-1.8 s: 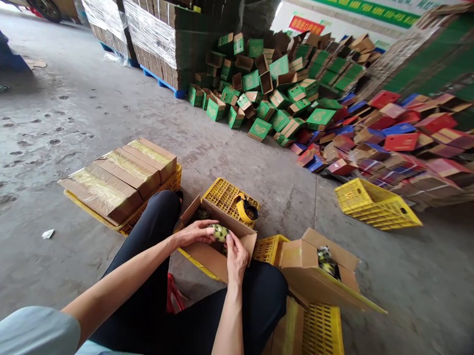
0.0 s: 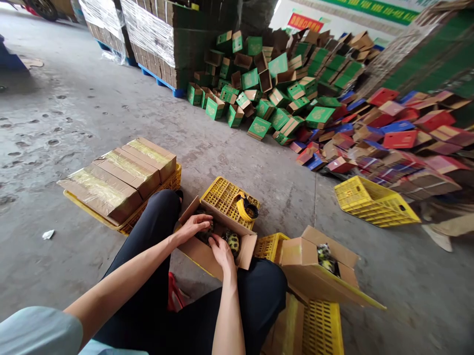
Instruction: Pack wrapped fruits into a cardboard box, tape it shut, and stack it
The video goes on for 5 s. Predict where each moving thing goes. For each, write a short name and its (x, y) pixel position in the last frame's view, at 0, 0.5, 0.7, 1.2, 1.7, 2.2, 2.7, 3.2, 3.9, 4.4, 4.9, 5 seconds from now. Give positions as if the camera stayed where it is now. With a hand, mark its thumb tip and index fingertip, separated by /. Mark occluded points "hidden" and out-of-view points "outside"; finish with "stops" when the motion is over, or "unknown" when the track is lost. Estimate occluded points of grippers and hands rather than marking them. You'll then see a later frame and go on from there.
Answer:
plastic-wrapped green fruit: (206, 233) (213, 235) (215, 236) (215, 235) (218, 234) (218, 234) (228, 232) (235, 239) hidden hidden hidden hidden
plastic-wrapped green fruit: hidden hidden hidden hidden hidden hidden hidden (209, 227) (229, 235) (233, 240) stops
left hand: (211, 223)/(213, 218) (211, 222)/(213, 216) (213, 224)/(215, 214) (214, 230)/(217, 216) (212, 222)/(210, 227) (211, 219)/(211, 224) (210, 216)/(212, 216) (210, 218)/(212, 217) (209, 220)/(210, 211) (213, 232)/(216, 225) (218, 228)/(216, 227) (218, 227)/(217, 225)
right hand: (210, 237)/(209, 233) (225, 231)/(222, 236) (230, 233)/(227, 237) (226, 234)/(224, 232) (230, 234)/(228, 232) (235, 233)/(231, 236) (238, 234)/(235, 233) (220, 234)/(216, 230) (237, 236)/(236, 233) (244, 240)/(242, 238) stops

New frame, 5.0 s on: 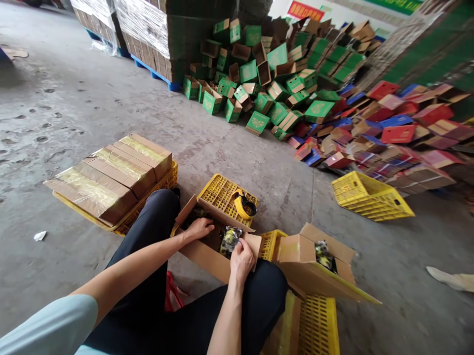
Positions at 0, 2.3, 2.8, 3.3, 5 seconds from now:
plastic-wrapped green fruit: (230, 241) (220, 237) (220, 237) (229, 235) hidden
plastic-wrapped green fruit: hidden hidden hidden (206, 233) (216, 232)
left hand: (215, 226)/(215, 224) (211, 236)/(214, 225) (212, 232)/(209, 229) (202, 220)/(204, 217) (210, 224)/(211, 225)
right hand: (241, 241)/(238, 237) (236, 233)/(231, 238) (231, 236)/(230, 234) (239, 236)/(237, 235) (223, 234)/(221, 229)

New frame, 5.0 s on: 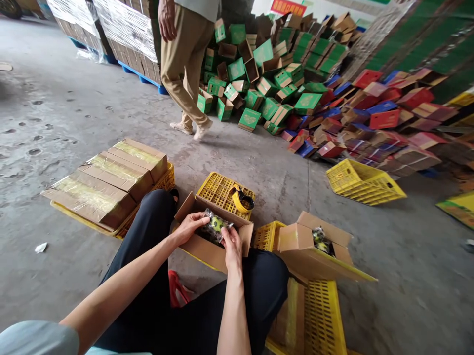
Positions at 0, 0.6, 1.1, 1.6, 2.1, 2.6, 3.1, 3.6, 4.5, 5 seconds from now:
plastic-wrapped green fruit: (216, 226) (214, 230) (216, 234) (227, 226) (221, 232) (219, 233) (222, 233) hidden hidden hidden
plastic-wrapped green fruit: hidden hidden hidden hidden hidden hidden (206, 222) (215, 234) stops
left hand: (209, 219)/(211, 220) (209, 217)/(214, 219) (212, 228)/(211, 227) (201, 215)/(205, 211) (203, 235)/(203, 228) (199, 231)/(201, 223) (207, 221)/(208, 216) (212, 234)/(213, 225) (210, 225)/(211, 225) (209, 227)/(211, 224)
right hand: (223, 227)/(221, 224) (228, 227)/(225, 229) (227, 227)/(223, 228) (232, 228)/(234, 225) (226, 231)/(225, 234) (226, 234)/(228, 228) (231, 231)/(230, 222) (225, 229)/(225, 222) (229, 232)/(224, 234) (231, 232)/(226, 233)

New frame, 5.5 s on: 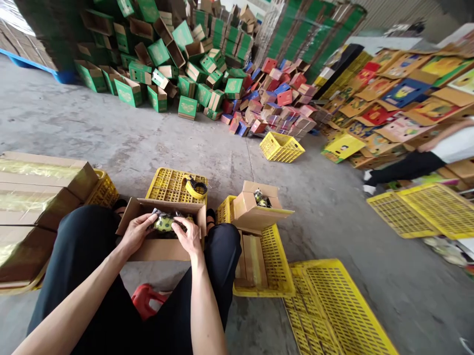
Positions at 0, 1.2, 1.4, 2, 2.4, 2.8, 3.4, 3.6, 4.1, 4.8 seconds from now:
plastic-wrapped green fruit: (166, 223) (162, 217) (166, 216) (161, 222) (174, 222) (173, 224) (173, 224) (180, 218) (179, 219) (173, 223)
left hand: (157, 216)/(159, 215) (154, 205)/(157, 203) (156, 205)/(159, 206) (158, 218)/(159, 212) (151, 217)/(154, 209) (158, 227)/(158, 215) (159, 225)/(160, 222) (168, 226)/(174, 219) (173, 233)/(167, 224) (162, 229)/(162, 219)
right hand: (174, 222)/(172, 218) (179, 215)/(176, 215) (180, 213)/(176, 214) (174, 220)/(173, 217) (183, 218)/(180, 216) (187, 219)/(185, 217) (187, 217)/(185, 217) (181, 219)/(185, 214) (188, 219)/(187, 215) (180, 217)/(182, 217)

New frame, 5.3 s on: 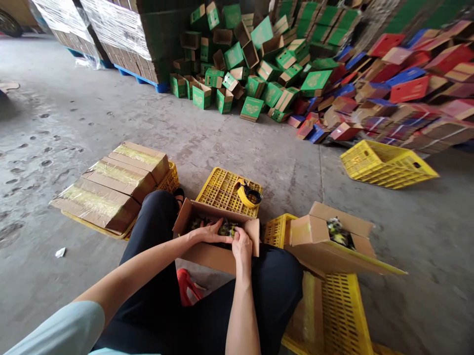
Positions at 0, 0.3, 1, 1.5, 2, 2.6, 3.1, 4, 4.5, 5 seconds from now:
plastic-wrapped green fruit: (227, 230) (224, 231) (221, 232) (231, 234) (226, 233) (221, 232) (215, 228) (232, 231) (226, 233) (227, 228)
left hand: (227, 239)/(222, 219) (217, 221)/(221, 219) (204, 227)/(211, 223) (211, 221)/(215, 219) (214, 237)/(215, 224) (212, 239)/(215, 224) (214, 216)/(216, 218) (206, 207)/(206, 211) (203, 202)/(205, 209) (199, 200)/(203, 205)
right hand: (239, 231)/(235, 226) (227, 235)/(232, 226) (224, 238)/(233, 227) (211, 239)/(208, 231) (236, 238)/(233, 232) (227, 238)/(233, 227) (224, 223)/(220, 218) (227, 234)/(233, 223) (225, 238)/(228, 228) (212, 233)/(214, 227)

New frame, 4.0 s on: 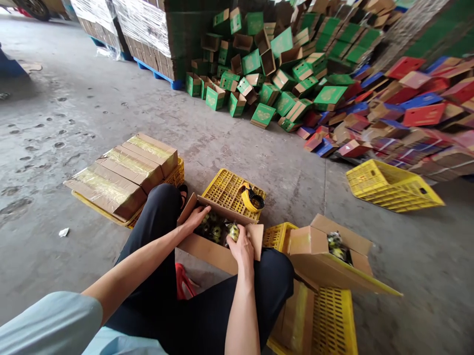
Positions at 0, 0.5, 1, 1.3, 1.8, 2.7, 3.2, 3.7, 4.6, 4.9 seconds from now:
right hand: (229, 235)/(235, 225) (225, 238)/(229, 229) (214, 232)/(215, 227) (212, 229)/(215, 225) (222, 232)/(228, 227) (213, 221)/(211, 211) (218, 224)/(216, 216) (226, 225)/(227, 220) (235, 232)/(232, 225) (226, 240)/(224, 243)

